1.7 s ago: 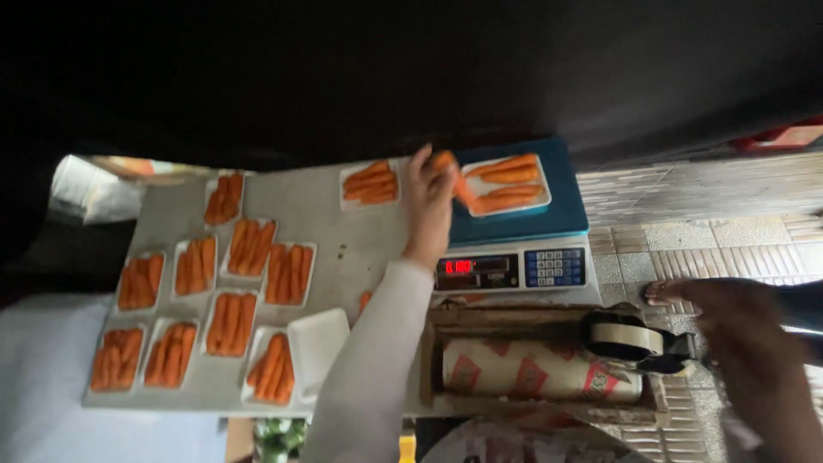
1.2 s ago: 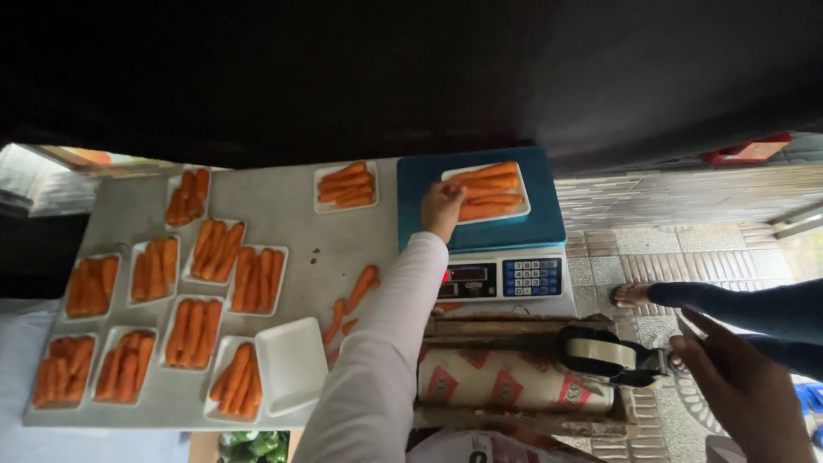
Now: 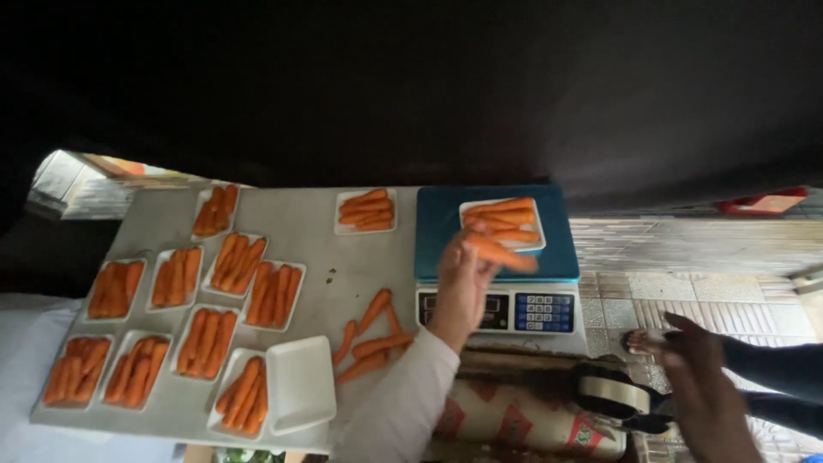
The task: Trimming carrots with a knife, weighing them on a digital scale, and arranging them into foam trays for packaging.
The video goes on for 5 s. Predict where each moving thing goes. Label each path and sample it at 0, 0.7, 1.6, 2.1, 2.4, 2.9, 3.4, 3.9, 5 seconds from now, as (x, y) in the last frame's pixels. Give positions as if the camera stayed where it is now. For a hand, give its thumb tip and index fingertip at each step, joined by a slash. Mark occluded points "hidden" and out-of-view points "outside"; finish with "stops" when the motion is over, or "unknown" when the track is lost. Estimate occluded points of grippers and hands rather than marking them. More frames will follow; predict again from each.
thick tapered carrot: (499, 253) (509, 329) (519, 340) (509, 344) (505, 346) (520, 347) (522, 346) (484, 297) (508, 228)
left hand: (469, 249)/(481, 230) (520, 349)/(522, 299) (520, 364)/(524, 312) (516, 369)/(513, 319) (517, 365)/(512, 319) (527, 368)/(515, 324) (527, 365)/(522, 319) (485, 296)/(468, 254) (518, 237)/(512, 225)
right hand: (666, 359)/(670, 321) (552, 377)/(537, 314) (552, 386)/(539, 321) (546, 385)/(535, 326) (546, 383)/(533, 327) (582, 361)/(580, 315) (622, 364)/(622, 315) (700, 350)/(738, 324) (746, 379)/(754, 360)

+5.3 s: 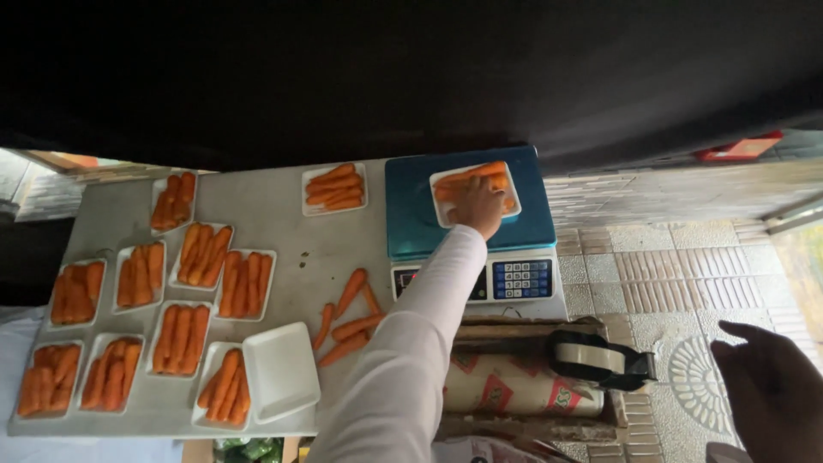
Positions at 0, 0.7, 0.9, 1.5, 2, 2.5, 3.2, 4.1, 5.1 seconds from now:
small knife: hidden hidden hidden (589, 321) (599, 349) (599, 350) (597, 347) (587, 334) hidden
slender carrot: hidden (489, 183) (510, 182) (553, 306) (569, 322) (566, 326) (568, 324) (567, 324) (515, 278)
left hand: (483, 228)/(497, 190) (499, 207)/(507, 183) (519, 194)/(518, 173) (577, 325)/(574, 294) (582, 336)/(588, 309) (573, 339)/(579, 307) (575, 338)/(582, 306) (578, 338)/(575, 310) (518, 285)/(523, 260)
right hand: (716, 346)/(723, 327) (710, 345)/(732, 310) (692, 341)/(698, 304) (600, 349)/(588, 296) (604, 368)/(589, 307) (605, 371)/(589, 311) (603, 369)/(589, 310) (592, 352)/(585, 309) (753, 324)/(796, 303)

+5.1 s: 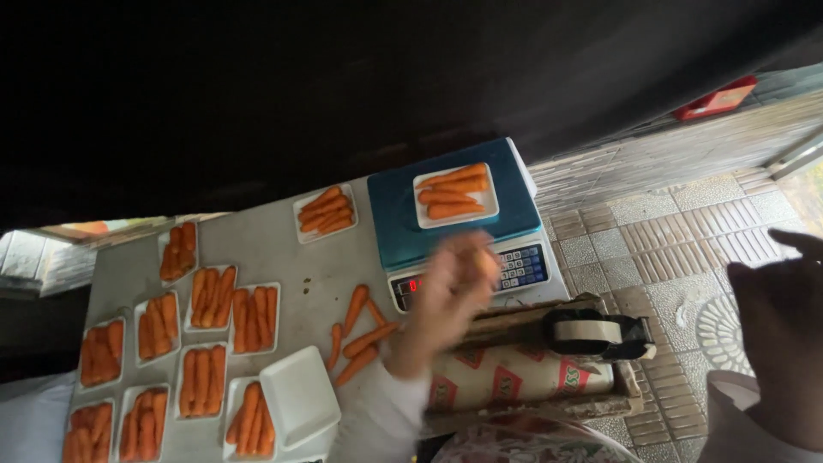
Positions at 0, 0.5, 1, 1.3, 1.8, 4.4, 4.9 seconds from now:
small knife: hidden hidden hidden (585, 274) (575, 255) hidden hidden
slender carrot: (484, 264) (480, 202) (488, 184) (524, 220) (537, 232) (480, 187) hidden
large thick carrot: (458, 174) (458, 174) (458, 174) (458, 174) (458, 174) (458, 174) (469, 160)
left hand: (486, 270)/(490, 245) (493, 205)/(496, 198) (493, 177)/(484, 180) (479, 210)/(484, 216) (492, 226)/(483, 233) (483, 196)/(481, 177) (481, 170)/(479, 148)

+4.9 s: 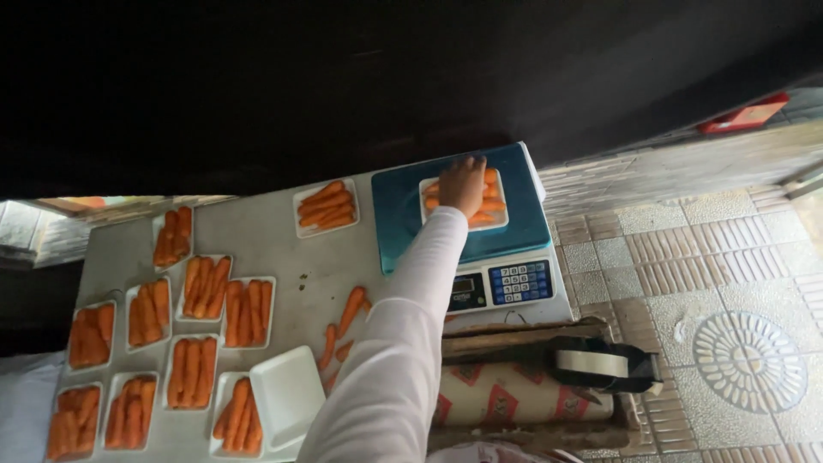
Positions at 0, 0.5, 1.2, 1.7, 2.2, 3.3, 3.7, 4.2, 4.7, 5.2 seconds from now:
small knife: hidden hidden (581, 409) (581, 414) (576, 412) (554, 406) (549, 401) (555, 392) hidden hidden
large thick carrot: (475, 177) (500, 198) (563, 430) (589, 462) (579, 443) (561, 441) (564, 453) outside (554, 435) (576, 454)
left hand: (486, 184)/(486, 161) (506, 204)/(500, 175) (567, 400)/(556, 343) (562, 418)/(561, 360) (549, 399)/(554, 355) (534, 386)/(527, 366) (545, 409)/(529, 373) (546, 418)/(542, 389) (530, 405)/(516, 370) (570, 415)/(548, 378)

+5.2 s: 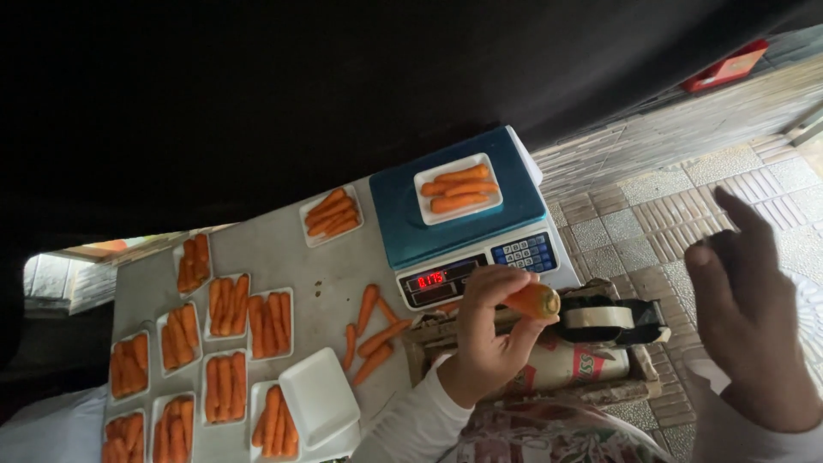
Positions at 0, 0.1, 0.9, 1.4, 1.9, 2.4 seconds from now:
small knife: hidden hidden (572, 326) (554, 320) (544, 317) (564, 318)
left hand: (553, 314)/(526, 280) (557, 316)/(534, 282) (544, 317)/(539, 283) (534, 308)/(526, 288) (532, 302)/(524, 295) (547, 311)/(522, 297)
right hand: (695, 254)/(720, 200) (668, 280)/(670, 223) (579, 340)/(560, 290) (560, 338)/(550, 290) (552, 337)/(548, 294) (575, 322)/(566, 300)

